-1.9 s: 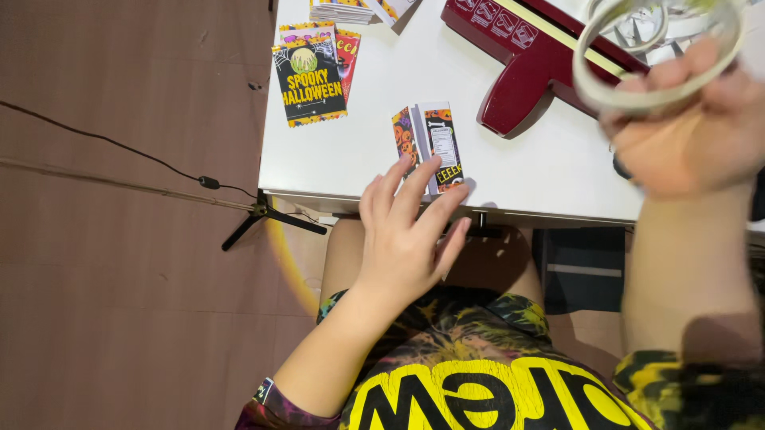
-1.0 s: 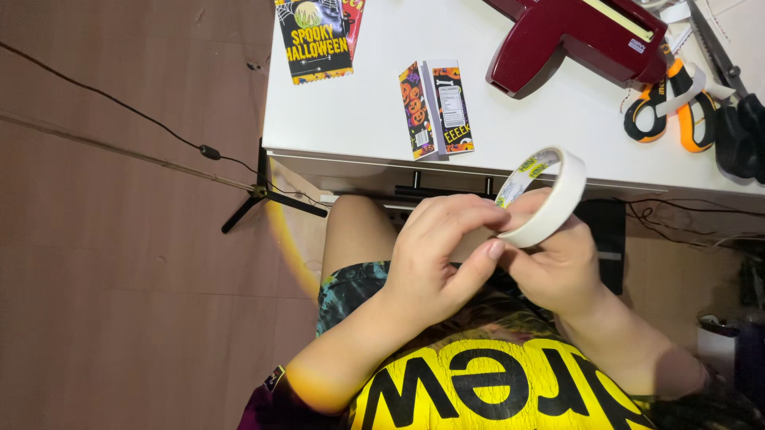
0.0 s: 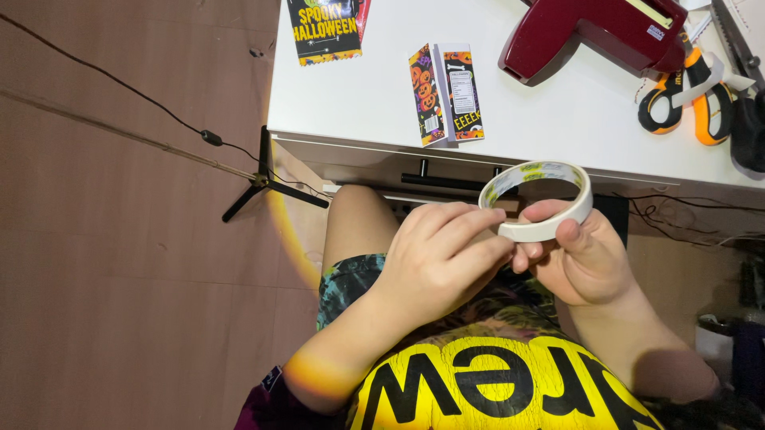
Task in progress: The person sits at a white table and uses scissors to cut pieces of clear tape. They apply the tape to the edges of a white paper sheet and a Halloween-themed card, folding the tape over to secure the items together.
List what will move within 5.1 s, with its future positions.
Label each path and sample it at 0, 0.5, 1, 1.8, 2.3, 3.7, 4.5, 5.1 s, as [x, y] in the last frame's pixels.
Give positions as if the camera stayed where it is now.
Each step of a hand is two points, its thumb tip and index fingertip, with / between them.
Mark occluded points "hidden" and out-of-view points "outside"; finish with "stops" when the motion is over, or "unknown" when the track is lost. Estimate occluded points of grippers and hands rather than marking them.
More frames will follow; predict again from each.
white tape roll: [535, 201] [561, 214] [537, 203] [544, 190] [553, 188] [537, 126] [612, 110] [569, 72]
Halloween paper wrapper with white back: [446, 94] [446, 94] [446, 94] [446, 94] [446, 94] [442, 83] [445, 81] [461, 78]
left hand: [506, 248]/[511, 237] [494, 242]/[494, 205] [505, 218]/[514, 199] [499, 220]/[491, 209] [511, 227]/[498, 211] [438, 114]/[434, 78] [429, 115]/[454, 89] [468, 156]/[486, 102]
right hand: [561, 227]/[526, 216] [544, 217]/[516, 222] [525, 235]/[504, 194] [517, 232]/[502, 210] [531, 228]/[521, 204] [490, 171]/[494, 159] [564, 139]/[574, 124] [504, 107]/[517, 90]

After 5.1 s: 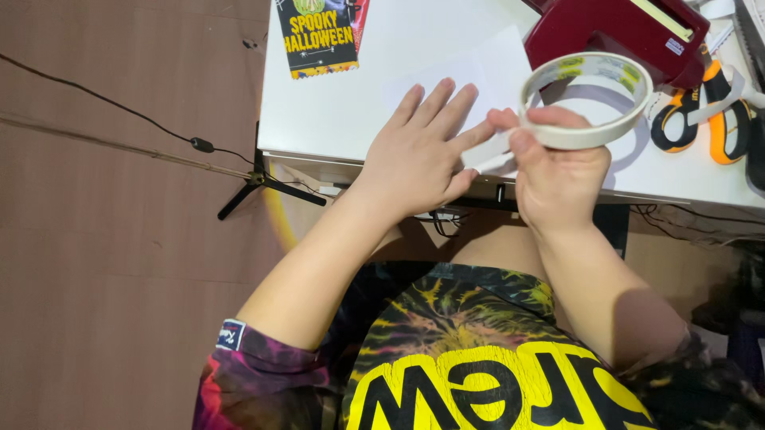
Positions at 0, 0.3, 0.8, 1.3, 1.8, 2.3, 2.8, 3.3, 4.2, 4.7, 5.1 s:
white tape roll: [586, 100] [570, 119] [556, 119] [555, 119] [555, 117] [555, 117] [553, 116] [552, 116] [573, 103] [628, 96] [619, 115]
left hand: [473, 177]/[493, 121] [426, 154]/[440, 119] [435, 154]/[437, 119] [443, 157]/[436, 119] [445, 159]/[436, 120] [446, 160]/[436, 120] [445, 161]/[436, 121] [447, 161]/[436, 120] [445, 166]/[434, 127] [446, 165]/[435, 127] [433, 154]/[436, 133]
right hand: [514, 135]/[528, 116] [491, 137]/[510, 118] [481, 142]/[492, 129] [480, 142]/[489, 132] [484, 143]/[490, 133] [482, 142]/[487, 132] [484, 145]/[488, 133] [484, 145]/[488, 135] [506, 133]/[517, 115] [545, 120]/[556, 113] [560, 165]/[562, 153]

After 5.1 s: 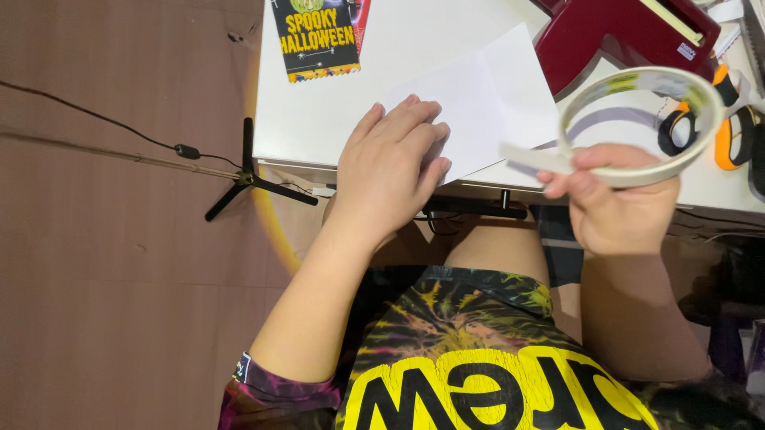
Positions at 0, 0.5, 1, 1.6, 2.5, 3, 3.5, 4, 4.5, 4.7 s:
white tape roll: [639, 125] [579, 124] [578, 114] [575, 116] [576, 114] [586, 114] [569, 119] [561, 122] [568, 117] [572, 116]
left hand: [441, 162]/[444, 140] [450, 175]/[447, 170] [435, 167]/[438, 159] [446, 170]/[437, 158] [450, 174]/[442, 129] [452, 174]/[444, 122] [451, 174]/[444, 124] [461, 166]/[465, 125] [490, 194]/[487, 148] [467, 201]/[466, 155]
right hand: [575, 175]/[577, 163] [506, 152]/[513, 138] [507, 144]/[521, 129] [505, 148]/[517, 136] [506, 145]/[517, 129] [515, 140]/[529, 120] [506, 142]/[521, 123] [505, 145]/[516, 126] [505, 143]/[516, 124] [512, 143]/[519, 120]

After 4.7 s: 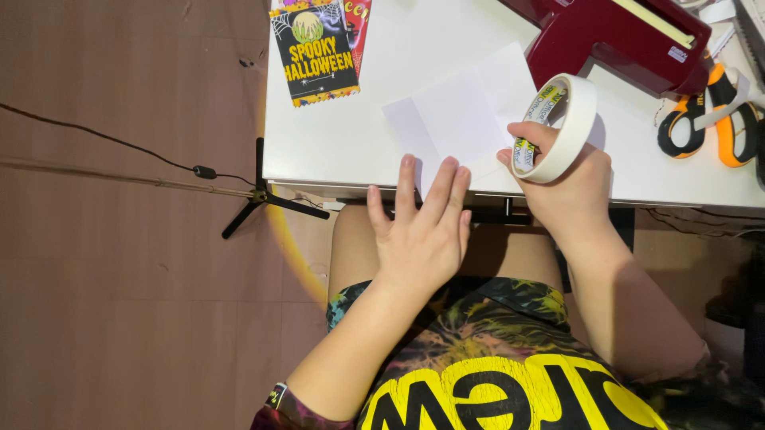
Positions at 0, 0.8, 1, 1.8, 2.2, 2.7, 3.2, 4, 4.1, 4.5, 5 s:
white tape roll: [555, 129] [507, 147] stops
Halloween paper wrapper with white back: [464, 123] [484, 130] stops
orange and black scissors: [712, 98] [712, 98] [712, 98] [708, 81] [702, 85] [732, 93] outside [748, 68] outside [746, 99] [661, 179]
white strip of tape backing: [723, 112] [723, 112] hidden hidden hidden [730, 143] [689, 132] [659, 118] [653, 103] [715, 95] [677, 109]
left hand: [467, 211]/[464, 167] [452, 201]/[450, 177] [451, 194]/[450, 184] [445, 166]/[464, 158] [439, 170]/[461, 161] [439, 172]/[461, 169] [448, 174]/[467, 173] [456, 171]/[463, 184] [458, 173]/[464, 179] [659, 132]/[652, 122] [643, 131]/[626, 129]
right hand: [509, 153]/[514, 131] [633, 138]/[648, 119] [683, 106]/[704, 79] [681, 92]/[698, 68] [693, 126]/[724, 102] [745, 109]/[754, 83] outside/[717, 77] [700, 90]/[746, 2] [751, 89]/[739, 26] outside/[727, 40] unknown

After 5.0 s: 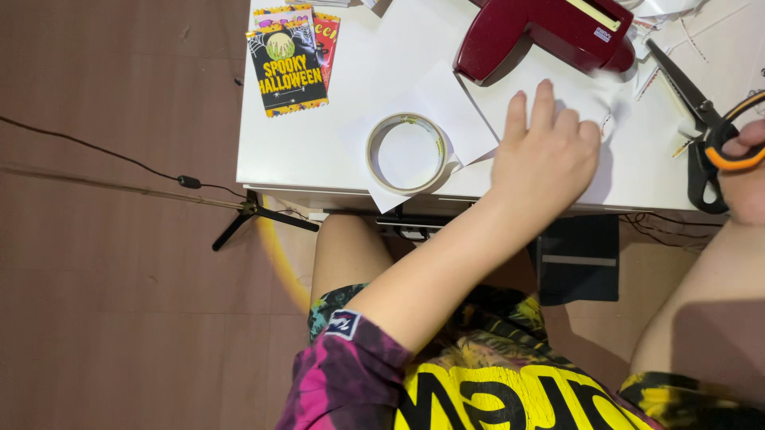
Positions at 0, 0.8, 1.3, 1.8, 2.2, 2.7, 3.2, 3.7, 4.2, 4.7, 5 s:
white tape roll: [406, 153] [406, 153] [406, 153] [406, 153] [406, 153] [406, 153] [406, 153] [406, 153] [406, 153] [390, 130] [477, 103]
Halloween paper wrapper with white back: [421, 137] [421, 137] [421, 137] [426, 132] [426, 135] [416, 142] [415, 142] [418, 142] [400, 142] stops
orange and black scissors: [600, 180] [517, 271] [513, 246] [510, 242] [511, 245] [606, 209] [613, 161] [600, 131] stops
white strip of tape backing: [605, 117] [592, 94] stops
left hand: [586, 139]/[572, 138] [432, 177]/[436, 173] [424, 179]/[429, 185] [427, 180]/[427, 185] [421, 179]/[422, 182] [436, 196]/[437, 183] [451, 182]/[452, 169] [458, 184]/[457, 186] [448, 205]/[449, 206] [444, 218]/[439, 211] [437, 194]/[419, 152]

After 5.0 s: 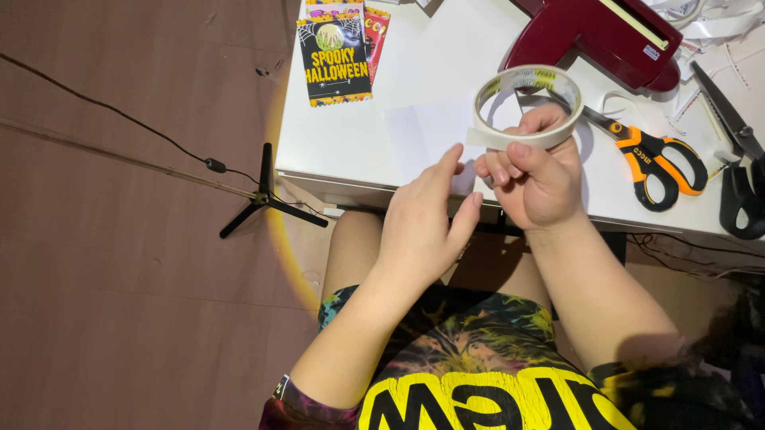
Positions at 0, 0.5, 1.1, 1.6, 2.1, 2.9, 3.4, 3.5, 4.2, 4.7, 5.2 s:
white tape roll: [527, 106] [534, 133] [569, 106] [546, 97] [529, 98] [529, 100] [555, 115] [555, 111] [557, 100] [556, 107] [554, 108]
Halloween paper wrapper with white back: [452, 143] [452, 143] [480, 136] [481, 161] [471, 156] [474, 151] [481, 163] [483, 160] [487, 151] stops
left hand: [476, 194]/[462, 150] [464, 165]/[452, 130] [437, 192]/[463, 162] [470, 209]/[483, 196] [434, 181]/[447, 164] [437, 180]/[452, 150] [457, 198]/[460, 167] stops
right hand: [514, 147]/[524, 134] [511, 150]/[508, 120] [521, 135]/[532, 114] [492, 136]/[504, 118] [478, 137]/[484, 120] [478, 135]/[483, 119] [503, 149]/[509, 129] stops

